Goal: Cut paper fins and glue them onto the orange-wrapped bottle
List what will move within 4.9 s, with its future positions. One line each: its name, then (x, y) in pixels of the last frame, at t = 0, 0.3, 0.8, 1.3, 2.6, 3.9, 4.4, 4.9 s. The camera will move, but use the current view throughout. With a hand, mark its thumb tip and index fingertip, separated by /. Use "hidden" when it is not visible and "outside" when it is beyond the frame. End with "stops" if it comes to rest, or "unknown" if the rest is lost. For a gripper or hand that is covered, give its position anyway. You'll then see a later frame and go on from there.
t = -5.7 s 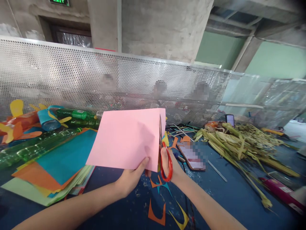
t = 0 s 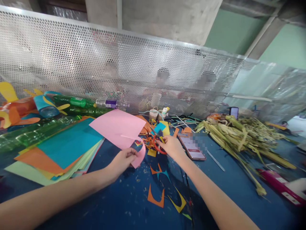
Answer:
red and yellow scissors: (159, 142) (156, 135) (171, 126) (166, 128) (167, 133) stops
pink paper strip: (140, 152) (150, 168) (155, 162) (143, 163) (145, 182) (142, 188) stops
beige pen: hidden hidden hidden hidden hidden (148, 153) (148, 161) (148, 159)
left hand: (138, 157)/(138, 156) (140, 177)/(146, 171) (140, 171)/(145, 171) (143, 183)/(151, 183) (143, 187)/(149, 173) (137, 161)/(140, 156) (140, 164)/(140, 169) (140, 163)/(140, 162)
right hand: (158, 140)/(162, 142) (159, 138)/(160, 132) (172, 130)/(169, 124) (167, 131)/(167, 129) (170, 142)/(169, 139) (150, 150)/(149, 151) (140, 160)/(144, 161) (145, 155)/(149, 159)

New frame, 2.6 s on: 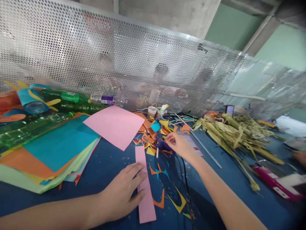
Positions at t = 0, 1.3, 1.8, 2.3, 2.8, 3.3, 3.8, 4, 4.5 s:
pink paper strip: (144, 184) (142, 191) stops
beige pen: hidden (148, 153) (148, 162) (148, 160) (150, 157) (148, 160) stops
left hand: (143, 190)/(149, 175) (136, 162)/(140, 156) (139, 165)/(139, 170) (139, 164)/(139, 163) (144, 203)/(145, 184) (145, 203)/(146, 176) (144, 202)/(144, 177) stops
right hand: (170, 140)/(169, 138) (150, 150)/(149, 151) (139, 162)/(143, 162) (145, 156)/(149, 159) (145, 152)/(148, 156) (143, 155)/(148, 160) (142, 157)/(146, 160) stops

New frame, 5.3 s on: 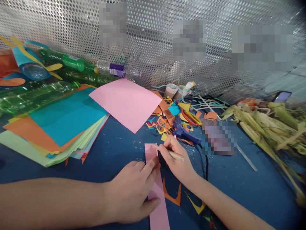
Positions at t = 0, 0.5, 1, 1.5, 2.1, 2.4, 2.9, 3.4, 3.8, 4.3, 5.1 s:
pink paper strip: (157, 188) (157, 188) (157, 188) (157, 188) (157, 188) (157, 188) (157, 188) (157, 188) (157, 188) (157, 188) (164, 182)
beige pen: (168, 152) (172, 153) (175, 154) (175, 155) (169, 152) (166, 153) (166, 154) (174, 151) (177, 150) (176, 151) (181, 148)
left hand: (158, 199)/(159, 167) (158, 199)/(160, 167) (158, 200)/(160, 167) (158, 199)/(160, 166) (158, 200)/(159, 167) (158, 200)/(159, 168) (157, 200)/(157, 169) (157, 200)/(157, 170) (157, 200)/(159, 173) (157, 199)/(159, 172) (162, 219)/(159, 182)
right hand: (161, 145)/(167, 151) (165, 146)/(172, 151) (167, 148)/(175, 153) (168, 149)/(175, 155) (160, 146)/(165, 152) (158, 147)/(163, 153) (156, 149)/(162, 155) (165, 142)/(169, 151) (166, 141)/(176, 152) (165, 142)/(174, 152) (174, 137)/(173, 144)

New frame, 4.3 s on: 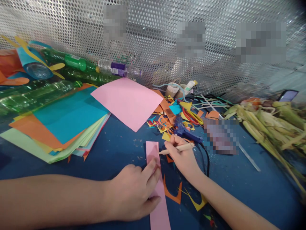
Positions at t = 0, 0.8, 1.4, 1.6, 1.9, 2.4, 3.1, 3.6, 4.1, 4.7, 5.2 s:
pink paper strip: (159, 187) (164, 179) (156, 176) (158, 179) (155, 192) (161, 186) stops
beige pen: (176, 149) (182, 146) (189, 142) (187, 143) (186, 144) (175, 150) (170, 150) (169, 150) (168, 150) (170, 151) (172, 151)
left hand: (158, 197)/(160, 170) (162, 216)/(159, 180) outside/(153, 189) (166, 228)/(157, 187) (164, 210)/(154, 177) (159, 192)/(156, 163) (158, 193)/(155, 167) (157, 193)/(156, 167) stops
right hand: (166, 141)/(175, 150) (174, 136)/(174, 142) (181, 131)/(181, 138) (179, 133)/(179, 139) (178, 133)/(178, 141) (166, 142)/(169, 150) (160, 144)/(167, 150) (159, 145)/(164, 151) (159, 145)/(164, 151) (159, 144)/(165, 149) (161, 143)/(168, 150)

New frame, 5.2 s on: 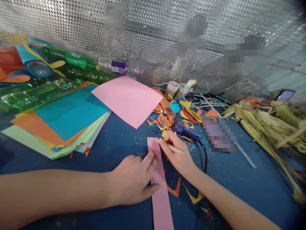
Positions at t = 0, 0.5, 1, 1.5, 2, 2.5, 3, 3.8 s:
beige pen: (171, 148) (175, 146) (176, 147) (176, 147) (172, 143) (168, 147) (167, 148) (178, 144)
right hand: (161, 140)/(167, 146) (165, 139)/(171, 146) (166, 141)/(174, 147) (169, 141)/(177, 148) (165, 138)/(170, 142) (159, 141)/(166, 147) (159, 142)/(165, 148) (171, 138)/(177, 145)

